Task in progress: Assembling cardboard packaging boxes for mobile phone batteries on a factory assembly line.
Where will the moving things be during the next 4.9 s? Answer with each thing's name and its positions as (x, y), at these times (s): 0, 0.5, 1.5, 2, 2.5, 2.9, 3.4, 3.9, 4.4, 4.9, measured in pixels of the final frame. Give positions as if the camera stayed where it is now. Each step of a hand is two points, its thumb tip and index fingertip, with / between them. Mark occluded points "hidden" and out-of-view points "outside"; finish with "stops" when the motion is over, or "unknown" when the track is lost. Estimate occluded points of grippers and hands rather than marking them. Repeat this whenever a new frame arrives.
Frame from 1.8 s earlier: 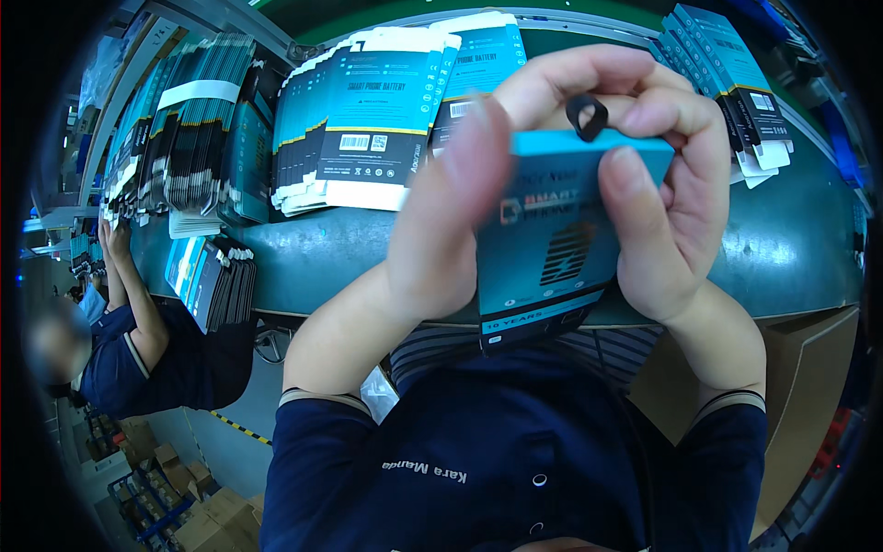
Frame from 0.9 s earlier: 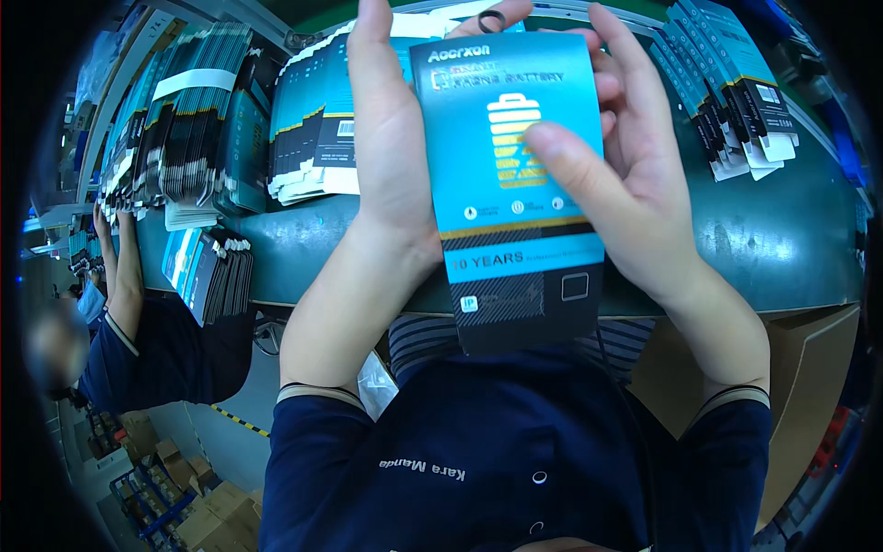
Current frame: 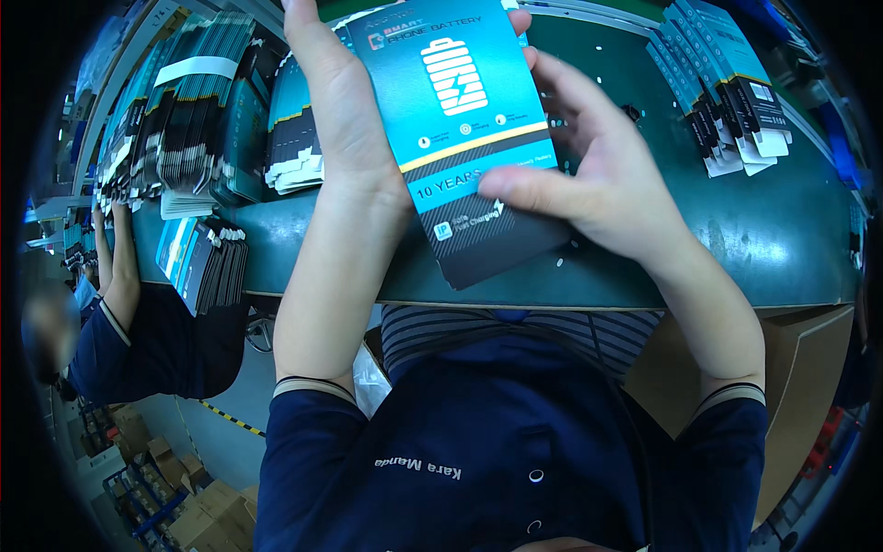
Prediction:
teal battery box with black hanging loop: (462, 135) (457, 138) (547, 161) (527, 156) (531, 164) (480, 125) (383, 131) (406, 129) (437, 139) (457, 105)
left hand: outside (254, 34)/outside outside/(546, 20) outside/(523, 3) outside/(532, 21) (274, 1)/outside (236, 23)/outside (248, 13)/outside (239, 13)/outside outside
right hand: (495, 181)/(505, 50) (547, 119)/(515, 69) (556, 79)/(529, 119) (504, 149)/(511, 112) (515, 105)/(515, 119) (555, 146)/(511, 64) (765, 158)/(452, 154) (788, 194)/(446, 180) (560, 120)/(512, 116) (571, 98)/(570, 42)

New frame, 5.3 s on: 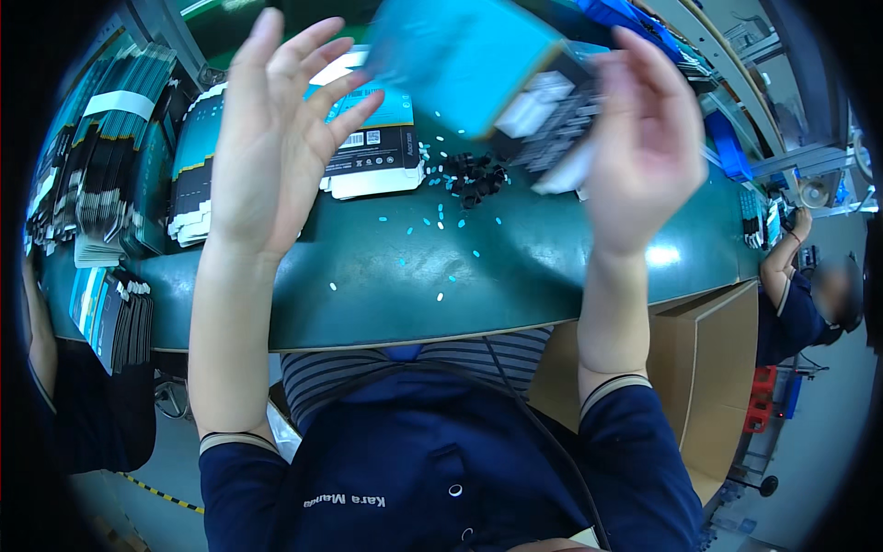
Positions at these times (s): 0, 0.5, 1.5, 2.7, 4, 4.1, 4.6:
teal battery box with black hanging loop: (490, 76) (624, 93) (612, 86) hidden hidden hidden hidden
stack of assembled teal battery boxes: (600, 121) (600, 121) (613, 122) (704, 418) hidden hidden hidden
flat teal battery box blank: hidden hidden hidden hidden (277, 169) (270, 168) (459, 211)
small black hanging loop: hidden hidden hidden hidden (508, 116) (487, 119) hidden
left hand: (260, 30)/(347, 33) (319, 35)/(387, 60) (295, 40)/(386, 54) (321, 57)/(369, 66) (307, 90)/(267, 45) (289, 38)/(275, 24) (449, 137)/(446, 101)
right hand: (614, 78)/(628, 41) (748, 141)/(718, 103) (567, 181)/(644, 140) (669, 239)/(683, 219) (518, 117)/(518, 110) (523, 130)/(531, 117) (503, 114)/(504, 79)

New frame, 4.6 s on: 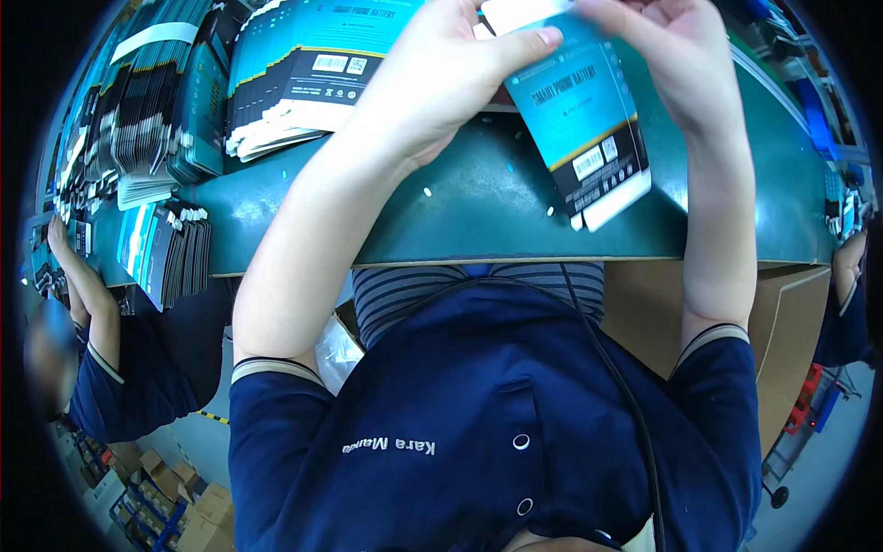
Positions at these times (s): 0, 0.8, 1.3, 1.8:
flat teal battery box blank: (577, 117) (582, 143) stops
left hand: (569, 33)/outside (571, 58)/(594, 28) outside/(568, 9) (555, 34)/(539, 26)
right hand: (641, 14)/outside (565, 28)/(573, 17) (577, 4)/outside (568, 9)/outside

